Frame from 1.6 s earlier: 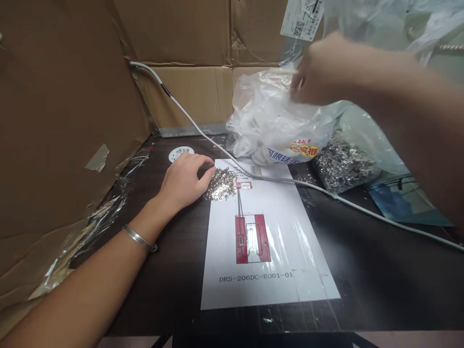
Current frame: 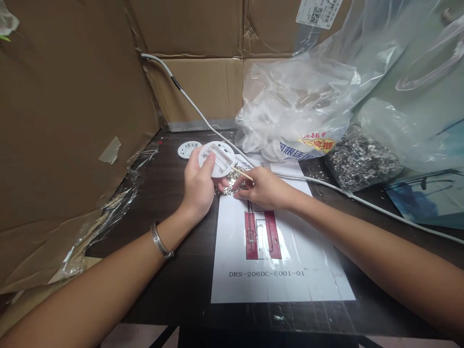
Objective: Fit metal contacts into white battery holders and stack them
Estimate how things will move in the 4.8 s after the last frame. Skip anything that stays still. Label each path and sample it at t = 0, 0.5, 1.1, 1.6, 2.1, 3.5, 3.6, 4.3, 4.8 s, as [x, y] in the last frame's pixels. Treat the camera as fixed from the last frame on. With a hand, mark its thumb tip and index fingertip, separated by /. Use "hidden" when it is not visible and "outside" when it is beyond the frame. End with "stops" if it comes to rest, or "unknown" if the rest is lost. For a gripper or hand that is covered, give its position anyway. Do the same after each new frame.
round white battery holder: [216, 159] [223, 163] [263, 188] [266, 198] [264, 198] [268, 202] [269, 203] [267, 208] [267, 209]
thin wooden stick: [246, 176] [265, 172] [346, 167] [326, 179] [316, 182] [318, 180] [320, 180] [340, 178] [323, 185]
small metal contact: hidden [245, 189] [286, 184] [280, 185] [275, 187] [281, 190] [281, 191] hidden hidden
left hand: [217, 153]/[217, 152] [214, 148]/[222, 157] [275, 186]/[267, 173] [271, 197]/[282, 189] [268, 198]/[279, 185] [274, 200]/[284, 193] [278, 203]/[284, 194] [281, 200]/[277, 197] [282, 203]/[277, 197]
right hand: [237, 195]/[235, 196] [245, 190]/[247, 192] [292, 180]/[294, 182] [279, 191]/[289, 194] [279, 188]/[277, 195] [281, 193]/[284, 199] [281, 195]/[286, 199] [308, 175]/[292, 190] [296, 189]/[297, 194]

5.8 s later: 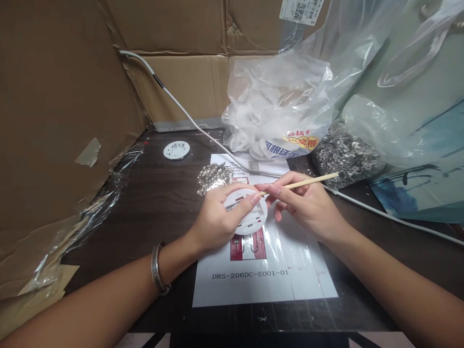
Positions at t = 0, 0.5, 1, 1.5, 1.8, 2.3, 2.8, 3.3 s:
thin wooden stick: [299, 185] [300, 183] [308, 181] [308, 188] [308, 190] [303, 191] [303, 195] [301, 191]
left hand: [259, 196]/[264, 198] [257, 193]/[263, 199] [251, 188]/[257, 193] [252, 194]/[256, 193] [254, 195]/[256, 192] stops
right hand: [268, 189]/[269, 195] [272, 189]/[274, 195] [274, 183]/[275, 189] [268, 189]/[263, 192] [265, 189]/[260, 194] [262, 192]/[257, 195] [261, 191]/[255, 193] [262, 191]/[256, 199]

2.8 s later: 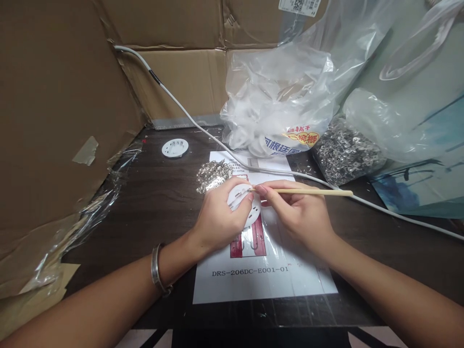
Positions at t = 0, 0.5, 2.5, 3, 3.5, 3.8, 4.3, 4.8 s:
round white battery holder: [244, 205] [244, 205] [229, 187] [229, 188] [233, 191] [235, 192] stops
thin wooden stick: [302, 191] [301, 188] hidden [394, 100] [421, 92] [416, 102] [430, 95] [380, 128]
left hand: [252, 195]/[254, 192] [252, 196]/[255, 192] [235, 172]/[236, 173] [235, 174]/[237, 174] [240, 177]/[242, 177] [241, 177]/[243, 178] [243, 179]/[245, 179] [243, 179]/[247, 179]

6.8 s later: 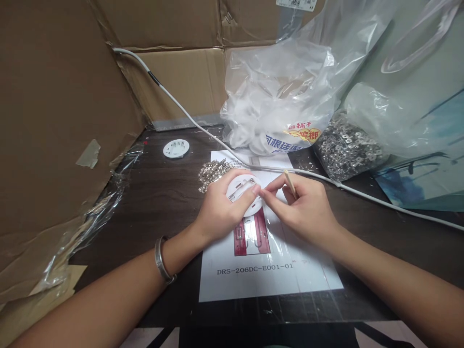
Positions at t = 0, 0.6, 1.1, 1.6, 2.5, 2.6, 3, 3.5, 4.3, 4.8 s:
thin wooden stick: [292, 189] [299, 186] [306, 183] [291, 189] [294, 188] [294, 188] [291, 182] [318, 173] [306, 187] [302, 188]
left hand: [258, 187]/[255, 182] [252, 182]/[250, 180] [251, 180]/[251, 179] [255, 187]/[256, 181] [255, 185]/[255, 182] [255, 186]/[255, 183] [257, 191]/[255, 186] [251, 186]/[249, 180] stops

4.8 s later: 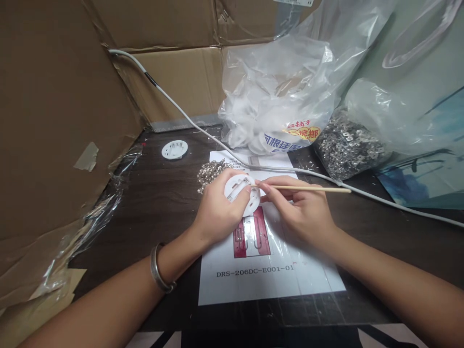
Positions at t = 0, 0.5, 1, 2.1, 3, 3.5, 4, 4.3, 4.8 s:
round white battery holder: [242, 195] [241, 196] [241, 195] [240, 194] [286, 247] [276, 224] [271, 211] [255, 191] [271, 187]
thin wooden stick: [302, 189] [304, 187] [302, 190] [305, 200] [275, 218] [254, 231] [314, 199] [310, 189] [325, 180]
left hand: [250, 188]/[249, 183] [249, 187]/[246, 184] [250, 188]/[246, 182] [250, 186]/[242, 179] [326, 230]/[335, 236] unknown

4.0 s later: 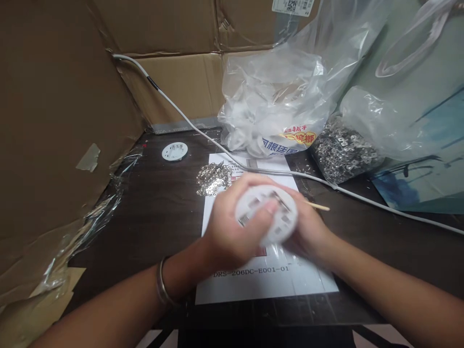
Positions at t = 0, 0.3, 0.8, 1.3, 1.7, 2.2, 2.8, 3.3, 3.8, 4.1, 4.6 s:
round white battery holder: [266, 214] [252, 194] [268, 190] [269, 191] [265, 189] [257, 184] [255, 182] [256, 183] [255, 181] [256, 182] [251, 180]
thin wooden stick: [308, 203] [305, 193] [318, 185] [325, 183] [326, 191] [308, 199] [334, 185] [311, 192] [307, 193] [305, 195] [312, 182]
left hand: [279, 204]/[278, 195] [252, 184]/[254, 179] [240, 180]/[254, 191] [248, 183]/[255, 195] [258, 184]/[259, 172] [271, 194]/[258, 179] [272, 196]/[257, 167] [272, 200]/[257, 167] [271, 195]/[251, 168] [273, 198]/[253, 169] [267, 195]/[249, 162]
right hand: [264, 186]/[257, 203] [265, 189]/[268, 184] [275, 177]/[278, 183] [277, 175]/[278, 181] [276, 179]/[276, 173] [283, 196]/[273, 184] [299, 175]/[287, 169] [277, 193]/[276, 180] [275, 199]/[274, 190] [278, 195]/[274, 196] [290, 178]/[285, 176]

